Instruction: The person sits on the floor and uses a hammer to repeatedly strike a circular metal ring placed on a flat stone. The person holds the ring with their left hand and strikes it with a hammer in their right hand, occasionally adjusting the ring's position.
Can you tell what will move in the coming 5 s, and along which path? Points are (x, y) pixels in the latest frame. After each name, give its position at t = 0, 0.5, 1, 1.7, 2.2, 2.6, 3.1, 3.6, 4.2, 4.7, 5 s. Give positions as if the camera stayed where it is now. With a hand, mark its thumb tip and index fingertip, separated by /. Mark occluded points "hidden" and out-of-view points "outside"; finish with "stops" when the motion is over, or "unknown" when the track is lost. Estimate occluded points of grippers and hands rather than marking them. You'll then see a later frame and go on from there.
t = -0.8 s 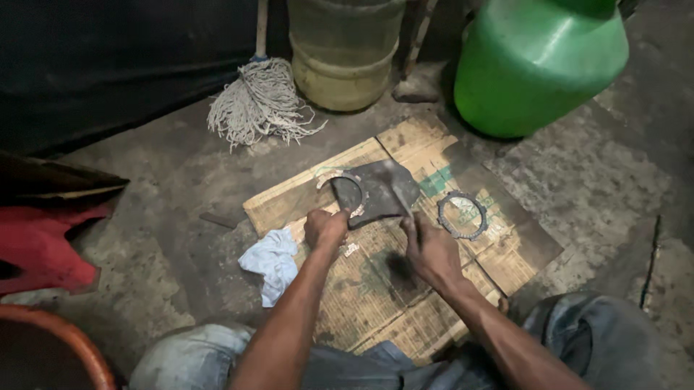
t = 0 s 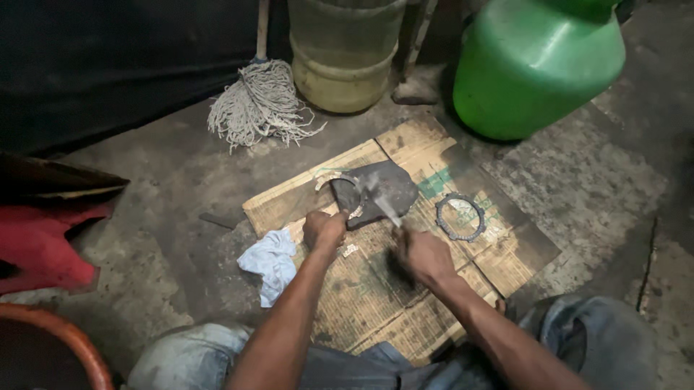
broken curved metal ring: (357, 186) (356, 184) (357, 184) (354, 183) (358, 165) (352, 180) (354, 197) (357, 201) stops
steel open-end wrench: (383, 204) (388, 202) (391, 204) (410, 178) (397, 173) (406, 201) (382, 229) (384, 236) (408, 203) (388, 228) (388, 234)
flat dark stone: (375, 192) (375, 192) (375, 192) (375, 192) (368, 200) (367, 224) stops
left hand: (347, 211)/(340, 230) (347, 209)/(339, 228) (348, 212)/(342, 230) (342, 203)/(336, 218) (335, 179)/(326, 181) (331, 202)/(326, 217) (340, 225)/(323, 235) (343, 230)/(322, 238) stops
right hand: (397, 234)/(402, 230) (407, 230)/(408, 227) (402, 230)/(409, 227) (420, 203)/(425, 202) (406, 190)/(409, 186) (411, 215)/(412, 207) (402, 251)/(404, 242) (401, 258)/(406, 262) (419, 237)/(416, 243) (406, 250)/(410, 259) (407, 259)/(412, 257)

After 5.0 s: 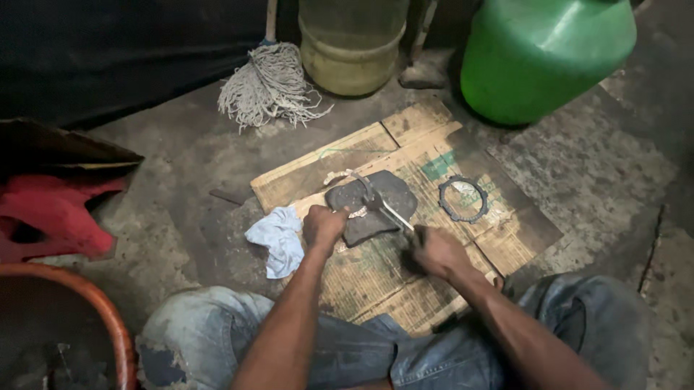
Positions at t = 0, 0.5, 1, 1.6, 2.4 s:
steel open-end wrench: (393, 213) (418, 179) (393, 212) (401, 206) (396, 210)
right hand: (410, 237)/(415, 236) (424, 209)/(425, 218) (407, 234)/(413, 236) (408, 226)/(415, 233) (411, 235)/(418, 237)

